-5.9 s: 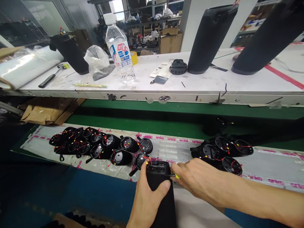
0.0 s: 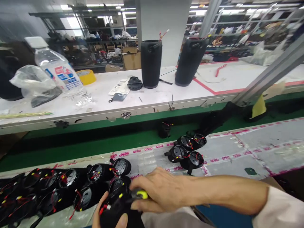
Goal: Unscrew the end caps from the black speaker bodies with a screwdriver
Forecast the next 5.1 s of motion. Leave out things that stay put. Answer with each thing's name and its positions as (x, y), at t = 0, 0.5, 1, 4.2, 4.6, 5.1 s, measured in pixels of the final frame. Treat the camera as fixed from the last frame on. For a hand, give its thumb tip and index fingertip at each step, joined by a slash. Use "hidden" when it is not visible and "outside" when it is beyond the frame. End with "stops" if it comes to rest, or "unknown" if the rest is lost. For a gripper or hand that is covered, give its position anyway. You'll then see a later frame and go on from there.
yellow and black hand tool: (140, 194) (136, 189) (133, 183) (137, 201) (158, 173) (151, 132)
black cylindrical speaker body: hidden hidden hidden outside (129, 210) (137, 177)
black cylindrical speaker body: (164, 129) (164, 129) (164, 129) (164, 129) (164, 129) (147, 131)

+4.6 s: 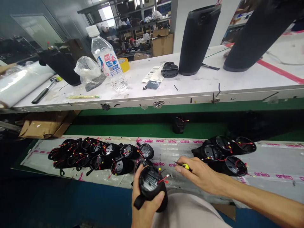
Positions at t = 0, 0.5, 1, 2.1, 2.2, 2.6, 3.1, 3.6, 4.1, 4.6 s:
yellow and black hand tool: (185, 167) (178, 124) (182, 124) (177, 175) (177, 176) (176, 178) (184, 170) (180, 169) (180, 168) (180, 172)
black cylindrical speaker body: (153, 188) (160, 163) (156, 162) (157, 159) stops
black cylindrical speaker body: (178, 124) (175, 123) (174, 130) (164, 199) (164, 199) (164, 199) (160, 203) (157, 208) (158, 205) (163, 197)
left hand: (158, 190)/(140, 167) (162, 164)/(160, 152) (160, 164)/(159, 152) (164, 181)/(153, 158) (165, 182)/(154, 159) (168, 184)/(153, 161) (160, 187)/(157, 166) (155, 193)/(164, 172) (160, 195)/(153, 167) (168, 190)/(156, 165)
right hand: (177, 167)/(178, 170) (177, 129)/(177, 123) (176, 127)/(177, 127) (173, 179)/(178, 179) (174, 178)/(178, 179) (178, 178)/(182, 181) (179, 179)/(172, 165) (172, 171)/(167, 163) (176, 175)/(169, 164) (174, 186)/(169, 174)

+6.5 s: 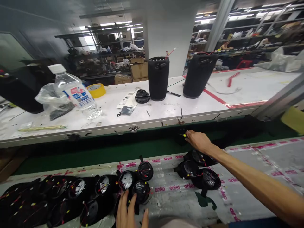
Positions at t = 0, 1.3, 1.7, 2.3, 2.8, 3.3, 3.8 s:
yellow and black hand tool: (184, 135) (163, 199) (159, 207) (155, 213) (159, 215) (160, 220) (158, 220)
black cylindrical speaker body: (179, 137) outside outside outside outside outside outside
right hand: (185, 140)/(186, 138) (159, 209)/(156, 201) (159, 218)/(152, 207) (156, 221)/(162, 218) (158, 219)/(163, 214) (170, 219)/(168, 226) (157, 224)/(161, 217)

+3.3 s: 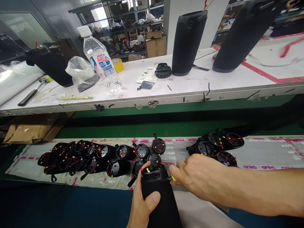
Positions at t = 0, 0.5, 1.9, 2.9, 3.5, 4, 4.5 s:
yellow and black hand tool: (173, 178) (172, 176) (168, 180) (160, 188) (158, 187) (164, 188) (174, 195)
black cylindrical speaker body: (160, 197) (159, 195) (153, 196) (148, 201) (145, 194) (143, 196) (135, 205)
left hand: (157, 191)/(149, 163) (154, 188)/(146, 161) (148, 187)/(140, 164) (147, 185)/(132, 173) (147, 183)/(128, 172) (148, 182)/(127, 172) (119, 187)/(117, 175)
right hand: (183, 178)/(180, 183) (172, 178)/(175, 175) (170, 184)/(167, 183) (173, 196)/(165, 199) (176, 196)/(165, 197) (171, 193)/(166, 198) (181, 195)/(179, 202)

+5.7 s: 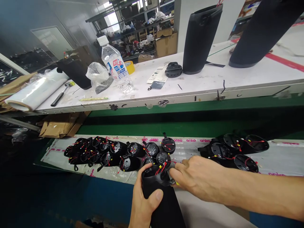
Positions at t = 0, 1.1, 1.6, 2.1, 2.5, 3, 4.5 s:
yellow and black hand tool: (176, 182) (176, 177) (176, 179) (175, 181) (177, 182) (177, 177) (168, 185)
black cylindrical speaker body: (162, 198) (164, 196) (165, 196) (165, 196) (164, 196) (162, 196) (156, 196)
left hand: (161, 189)/(151, 164) (155, 182)/(153, 160) (160, 182)/(153, 160) (168, 185)/(154, 162) (168, 186)/(154, 162) (153, 182)/(150, 162) (153, 182)/(139, 169)
right hand: (178, 178)/(179, 181) (170, 180)/(176, 177) (172, 182)/(177, 177) (177, 181)/(180, 181) (173, 185)/(178, 181) (172, 179)/(177, 182) (177, 191)/(170, 192)

